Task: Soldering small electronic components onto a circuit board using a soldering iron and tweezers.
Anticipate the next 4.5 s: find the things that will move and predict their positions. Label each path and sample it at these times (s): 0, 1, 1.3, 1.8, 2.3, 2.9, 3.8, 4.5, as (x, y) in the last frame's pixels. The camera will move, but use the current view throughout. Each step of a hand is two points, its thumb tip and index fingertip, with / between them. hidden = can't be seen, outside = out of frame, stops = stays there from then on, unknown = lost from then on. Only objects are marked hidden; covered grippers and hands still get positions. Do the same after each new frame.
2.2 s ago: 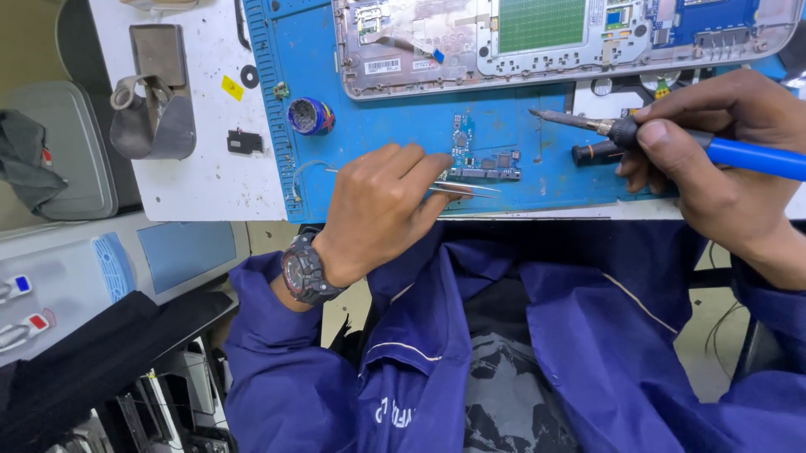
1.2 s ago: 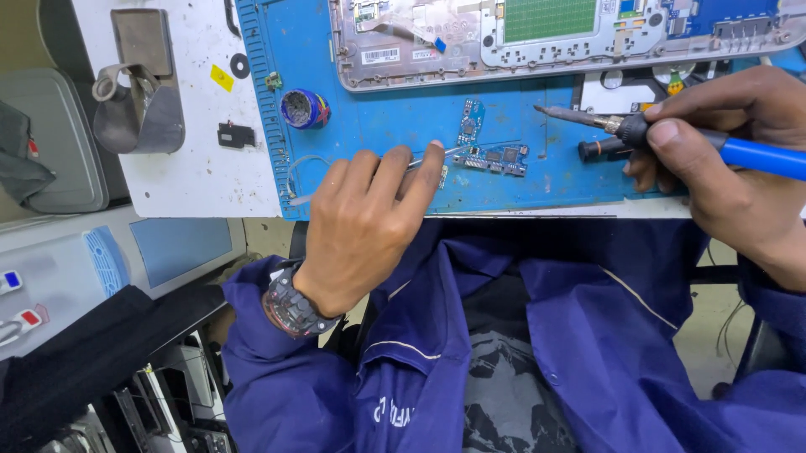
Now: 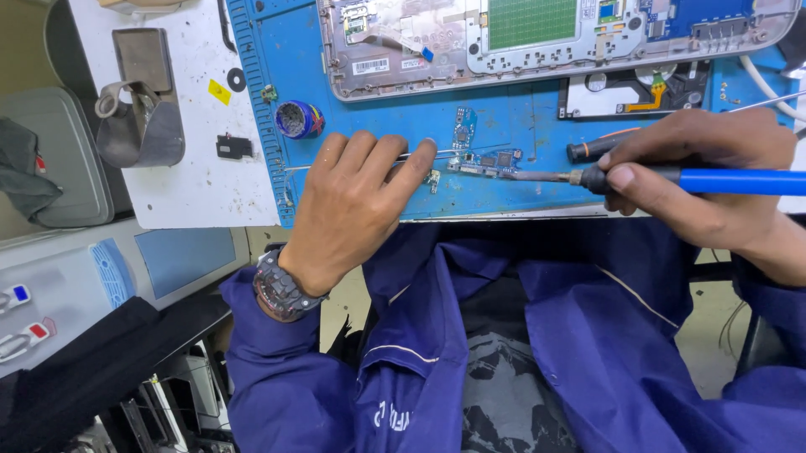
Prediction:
blue-handled soldering iron: (680, 180) (651, 187) (633, 198) (616, 223) (657, 202) (661, 197) (611, 184) (602, 185)
metal tweezers: (370, 161) (375, 195) (377, 195) (366, 198) (392, 187) (407, 167) (356, 183) (358, 183)
L-shaped blue circuit board: (477, 155) (468, 163) (468, 162) (462, 163) (469, 164) (469, 157) (435, 162) (435, 162)
small circuit board with yellow-green part: (433, 180) (418, 173) (414, 172) (414, 172) hidden hidden hidden hidden
left hand: (402, 151)/(422, 147) (405, 179)/(426, 169) (417, 176)/(428, 167) (403, 179)/(417, 168) (441, 191)/(442, 156) (444, 174)/(441, 168) (378, 164)/(393, 177) (377, 164)/(392, 180)
right hand: (614, 179)/(604, 156) (588, 177)/(585, 165) (577, 190)/(571, 175) (567, 214)/(555, 196) (612, 191)/(596, 167) (615, 179)/(603, 156) (563, 162)/(559, 157) (551, 166)/(550, 160)

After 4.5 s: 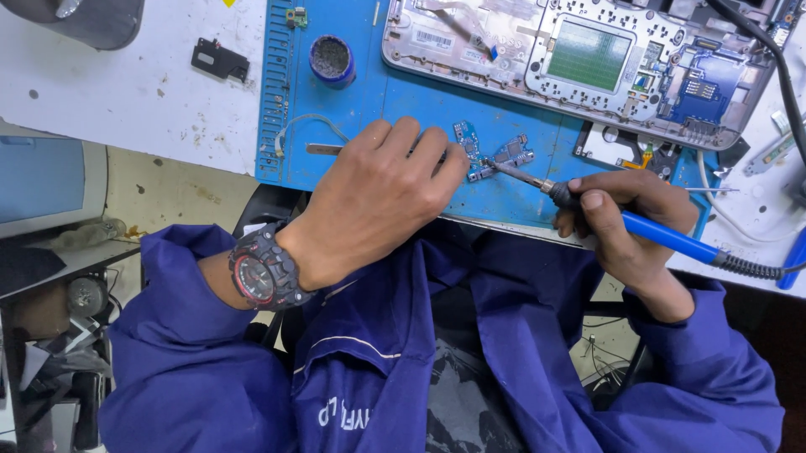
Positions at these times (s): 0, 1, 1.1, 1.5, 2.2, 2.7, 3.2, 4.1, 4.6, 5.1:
blue-handled soldering iron: (626, 220) (619, 219) (620, 214) (619, 213) (671, 204) (673, 209) (701, 198) (719, 196) (712, 196) (710, 196)
metal tweezers: (395, 156) (391, 155) (391, 154) (390, 154) (424, 150) (425, 146) (435, 167) (453, 164) (461, 161) (451, 155)
L-shaped blue circuit board: (489, 159) (485, 156) (485, 156) (482, 156) (483, 154) (479, 143) stops
left hand: (425, 142)/(434, 163) (429, 135)/(435, 154) (426, 135)/(436, 151) (427, 135)/(433, 152) (473, 182)/(469, 145) (480, 159)/(477, 135) (448, 159)/(467, 168) (467, 157)/(481, 172) (487, 153)/(481, 171) (483, 149)/(481, 156)
right hand: (591, 193)/(576, 189) (575, 185)/(570, 185) (579, 179)/(573, 181) (579, 183)/(573, 180) (636, 165)/(630, 163) (634, 176)/(632, 180) (673, 157)/(667, 171) (687, 155)/(679, 163) (683, 154)/(673, 165) (680, 154)/(671, 165)

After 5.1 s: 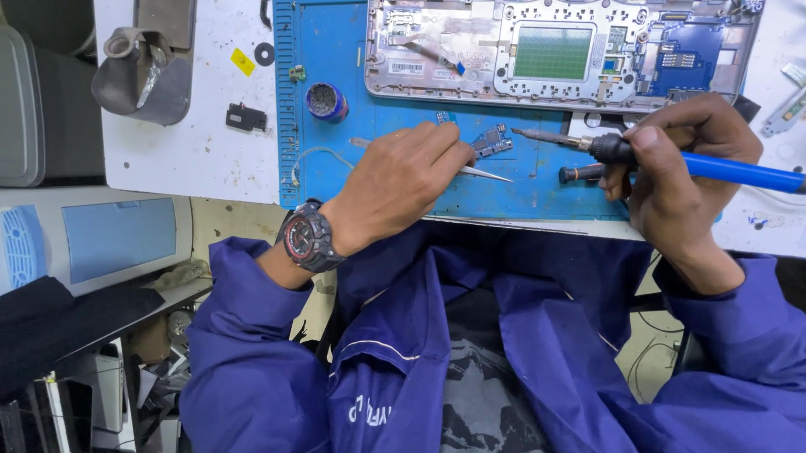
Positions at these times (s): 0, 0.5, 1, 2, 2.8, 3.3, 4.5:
blue-handled soldering iron: (681, 161) (682, 160) (682, 161) (655, 149) (653, 152) (667, 166) (613, 211)
metal tweezers: (432, 161) (437, 163) (446, 166) (245, 86) (269, 106) (403, 178) (374, 184)
L-shaped blue circuit board: (475, 143) (475, 141) (477, 140) (473, 140) (473, 140) (471, 143) (471, 165)
left hand: (460, 151)/(458, 158) (459, 146)/(450, 172) (467, 149)/(462, 174) (256, 97)/(250, 94) (287, 108)/(281, 109) (417, 177)/(443, 164) (406, 166)/(411, 173)
right hand: (639, 125)/(640, 137) (638, 126)/(639, 135) (636, 125)/(637, 137) (640, 129)/(616, 153) (639, 132)/(628, 135) (624, 132)/(628, 142) (575, 191)/(570, 191)

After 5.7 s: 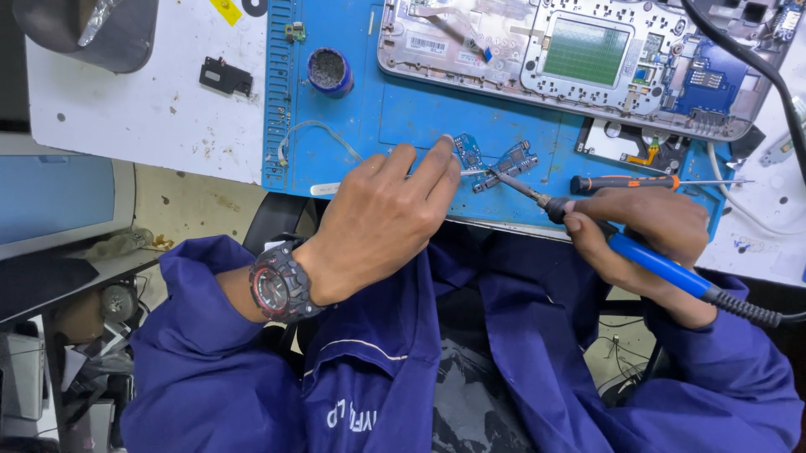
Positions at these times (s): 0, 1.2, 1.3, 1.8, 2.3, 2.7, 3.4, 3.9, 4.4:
blue-handled soldering iron: (615, 239) (630, 214) (637, 214) (628, 217) (627, 222) (625, 222) (624, 225) (613, 239) (630, 233)
metal tweezers: (401, 180) (410, 180) (409, 180) (409, 181) (411, 187) (417, 178) stops
left hand: (433, 170)/(444, 167) (427, 180)/(456, 162) (424, 179)/(455, 161) (429, 181)/(457, 160) (460, 188)/(458, 164) (467, 183)/(448, 176) stops
right hand: (573, 213)/(571, 211) (591, 180)/(597, 192) (599, 180)/(601, 190) (587, 188)/(590, 192) (569, 203)/(602, 198) (573, 195)/(605, 203) (572, 198)/(607, 207) (562, 210)/(588, 216) (580, 206)/(608, 209)

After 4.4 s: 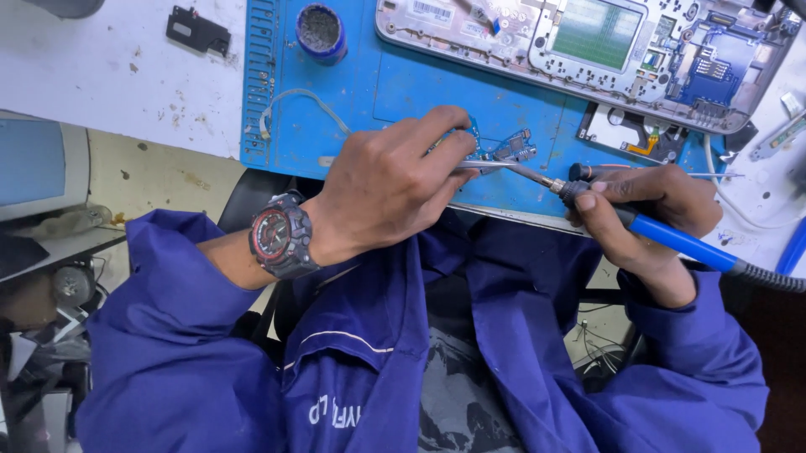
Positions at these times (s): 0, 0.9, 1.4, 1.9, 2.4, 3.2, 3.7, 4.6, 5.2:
blue-handled soldering iron: (635, 223) (624, 221) (624, 220) (622, 219) (621, 219) (618, 219) stops
metal tweezers: (418, 162) (402, 174) (407, 178) (412, 177) (413, 177) (417, 185) stops
left hand: (473, 167)/(463, 149) (434, 160)/(458, 156) (441, 167)/(470, 152) (436, 172)/(475, 152) (444, 169)/(477, 150) (453, 169)/(476, 153) (447, 177)/(475, 155) (458, 166)/(460, 172) (452, 176)/(471, 155)
right hand: (585, 193)/(612, 198) (568, 200)/(596, 201) (565, 198)/(595, 202) (566, 196)/(592, 199) (563, 194)/(593, 199) (563, 195)/(588, 199) (562, 202)/(580, 203) (561, 195)/(590, 204) (561, 195)/(588, 205)

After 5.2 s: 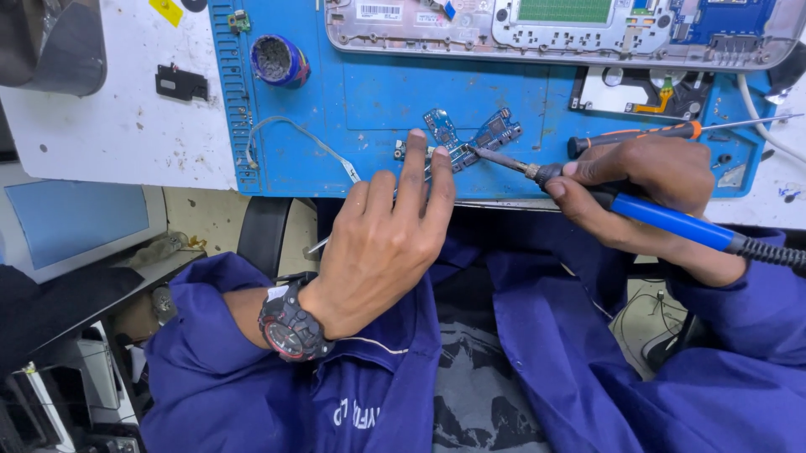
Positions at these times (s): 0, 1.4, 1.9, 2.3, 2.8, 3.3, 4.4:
blue-handled soldering iron: (616, 204) (615, 202) (616, 202) (617, 203) (616, 201) (617, 202) (641, 195)
left hand: (419, 182)/(437, 157) (423, 170)/(442, 165) (412, 169)/(436, 158) (421, 168)/(439, 162) (417, 166)/(437, 157) (419, 164)/(440, 155) (409, 164)/(434, 148)
right hand: (550, 181)/(584, 187) (549, 184)/(581, 186) (550, 182)/(583, 188) (548, 184)/(584, 185) (549, 182)/(585, 186) (548, 183)/(584, 185) (577, 177)/(602, 175)

